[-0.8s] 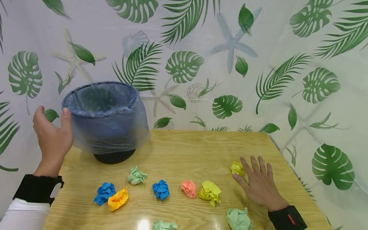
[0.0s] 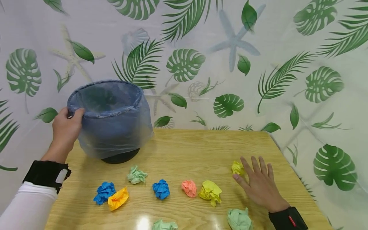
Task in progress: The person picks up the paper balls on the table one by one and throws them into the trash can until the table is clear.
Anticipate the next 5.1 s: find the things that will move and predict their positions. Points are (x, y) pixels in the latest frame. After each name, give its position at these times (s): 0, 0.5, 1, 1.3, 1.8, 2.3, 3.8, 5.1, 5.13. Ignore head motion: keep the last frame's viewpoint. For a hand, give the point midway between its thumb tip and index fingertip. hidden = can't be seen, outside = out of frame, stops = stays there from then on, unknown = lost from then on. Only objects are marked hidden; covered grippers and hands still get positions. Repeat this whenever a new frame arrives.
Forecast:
black trash can with blue bag liner: (113, 122) (134, 123) (146, 122) (153, 122) (163, 121) (173, 121) (182, 121) stops
left hand: (95, 109) (116, 106) (129, 105) (136, 105) (148, 104) (160, 105) (156, 112) (136, 151) (136, 151)

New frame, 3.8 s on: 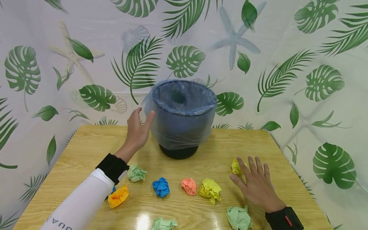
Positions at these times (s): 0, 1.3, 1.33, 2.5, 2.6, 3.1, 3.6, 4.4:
small yellow paper ball: (236, 167) (236, 167) (236, 167) (236, 167) (237, 169) (236, 170) (235, 168) (237, 135)
left hand: (156, 111) (136, 150) (136, 150) unknown
right hand: (236, 162) (241, 159) (241, 159) (234, 163) (234, 164) (236, 166) (237, 162) (238, 133)

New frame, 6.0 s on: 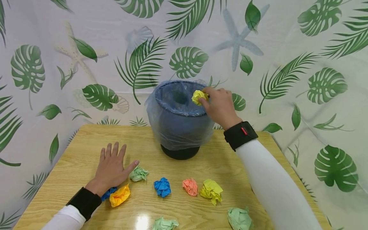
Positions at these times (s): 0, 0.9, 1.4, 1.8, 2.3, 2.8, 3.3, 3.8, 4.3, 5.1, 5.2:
small light green paper ball: (139, 174) (139, 174) (139, 174) (139, 174) (139, 174) (139, 174) (140, 173) (141, 168) (147, 147) (159, 106) (163, 103)
right hand: (205, 97) (217, 102) (227, 116) (229, 129) (231, 142) (232, 148) unknown

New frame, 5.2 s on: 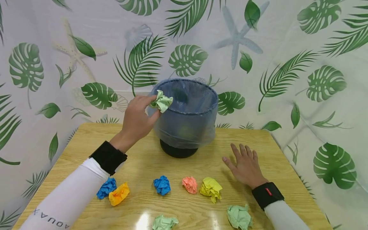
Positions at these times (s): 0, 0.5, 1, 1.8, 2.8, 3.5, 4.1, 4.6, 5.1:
small light green paper ball: (163, 102) (175, 93) (181, 106) (181, 134) stops
large yellow paper ball: (211, 188) (211, 188) (211, 188) (211, 188) (211, 188) (211, 188) (211, 188) (209, 189) (213, 177)
left hand: (167, 104) (179, 96) (185, 101) (170, 110) (149, 138) unknown

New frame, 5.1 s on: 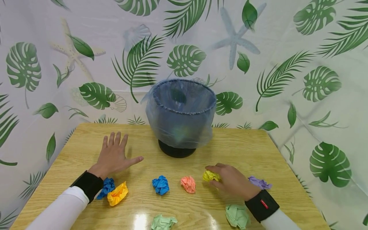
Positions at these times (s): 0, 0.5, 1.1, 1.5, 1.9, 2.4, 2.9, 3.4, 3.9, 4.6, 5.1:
large yellow paper ball: (211, 176) (215, 148) (219, 112) (209, 96) (198, 95) (184, 133) stops
right hand: (212, 170) (215, 144) (220, 113) (210, 97) (201, 96) (205, 96) (217, 109) (224, 127) (225, 142) (227, 145) (227, 146)

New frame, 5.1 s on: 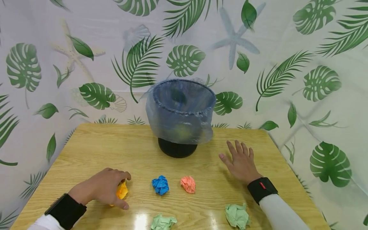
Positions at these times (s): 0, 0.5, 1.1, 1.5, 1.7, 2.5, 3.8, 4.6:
orange paper ball: (121, 191) (121, 192) (130, 170) (138, 144) (143, 132) (162, 98) (174, 136) (174, 136)
left hand: (140, 186) (136, 190) (145, 169) (152, 144) (157, 132) (172, 99) (177, 99) (155, 122)

